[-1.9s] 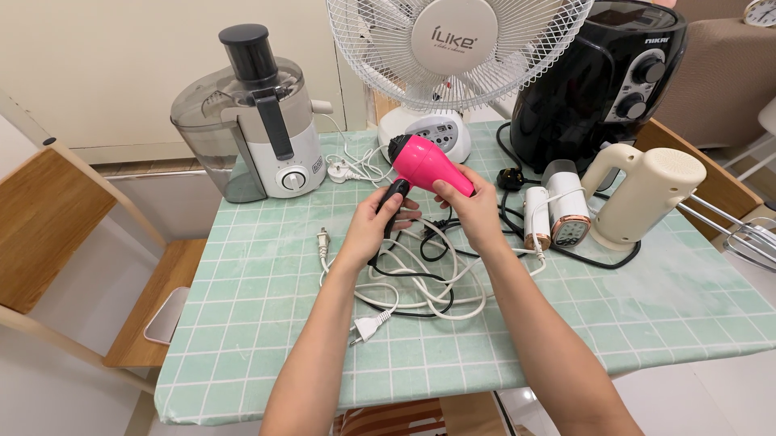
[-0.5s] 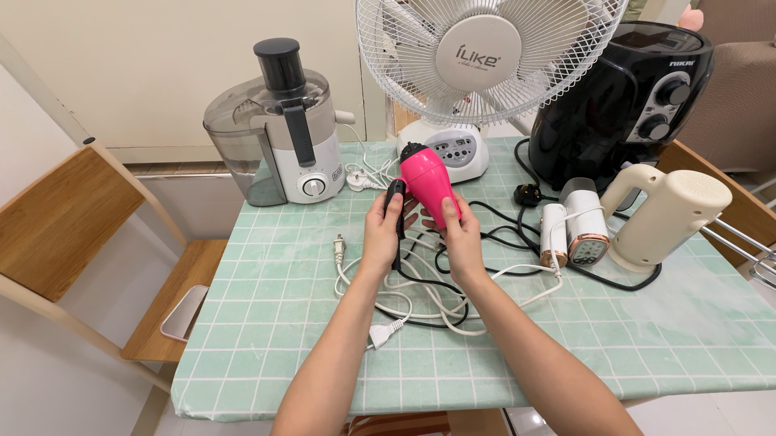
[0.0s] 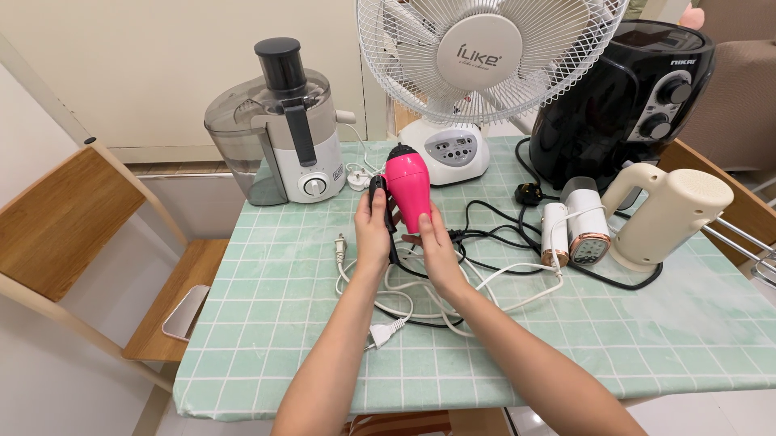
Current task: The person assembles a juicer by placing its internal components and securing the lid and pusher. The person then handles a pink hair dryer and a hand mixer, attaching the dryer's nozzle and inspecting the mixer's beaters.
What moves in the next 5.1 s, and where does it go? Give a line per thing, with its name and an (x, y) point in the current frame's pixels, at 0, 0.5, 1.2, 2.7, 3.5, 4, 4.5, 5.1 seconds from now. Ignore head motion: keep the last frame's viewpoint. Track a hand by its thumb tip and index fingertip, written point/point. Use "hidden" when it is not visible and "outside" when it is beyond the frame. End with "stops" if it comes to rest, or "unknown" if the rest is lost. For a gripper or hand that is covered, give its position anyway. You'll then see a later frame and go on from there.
pink folding hair dryer: (406, 188) (400, 187) (369, 183) (276, 222) (287, 233) stops
left hand: (378, 189)/(391, 189) (372, 189)/(382, 188) (345, 186)/(354, 191) (263, 236)/(279, 234) (268, 242)/(267, 241) (262, 244)/(250, 246) (275, 216)/(260, 208) (424, 177)/(412, 167)
right hand: (426, 215)/(417, 198) (418, 209)/(407, 195) (397, 196)/(386, 189) (293, 209)/(301, 210) (301, 212)/(307, 219) (310, 205)/(307, 216) (326, 189)/(322, 194) (514, 168)/(501, 165)

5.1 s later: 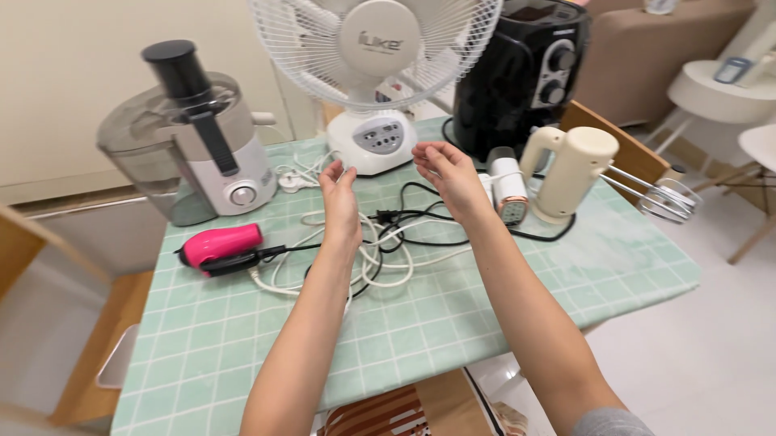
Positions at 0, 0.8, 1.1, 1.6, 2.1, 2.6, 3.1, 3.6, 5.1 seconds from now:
cream hand mixer: (570, 172) (570, 172) (570, 172) (561, 170) (567, 167) (576, 152) (574, 128) (477, 126) (331, 199)
left hand: (351, 170)/(339, 162) (503, 144)/(494, 137) (535, 134)/(522, 128) (535, 147)/(522, 128) (541, 148)/(534, 132) (548, 134)/(539, 115) (541, 106)/(530, 80) (442, 102)/(423, 74) (260, 185)/(283, 186)
right hand: (430, 148)/(419, 148) (603, 137)/(591, 134) (612, 156)/(604, 152) (581, 183)/(600, 177) (554, 179)/(598, 156) (564, 167)/(601, 141) (556, 146)/(597, 117) (467, 149)/(495, 117) (323, 216)/(340, 179)

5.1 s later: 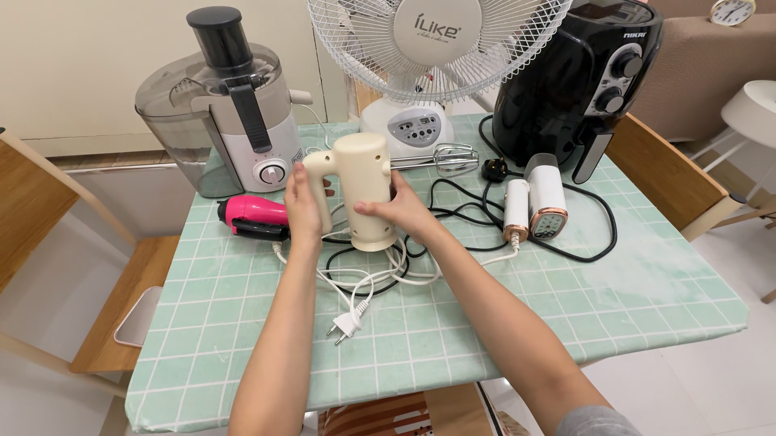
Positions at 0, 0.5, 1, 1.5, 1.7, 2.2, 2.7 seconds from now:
left hand: (296, 167)/(318, 170) (281, 165)/(323, 180) (288, 168)/(329, 183) (294, 174)/(333, 190) stops
right hand: (358, 208)/(377, 170) (375, 185)/(374, 171) (403, 170)/(398, 174) (411, 167)/(404, 170) (411, 168)/(403, 171) (408, 169)/(401, 172) (418, 169)/(409, 173)

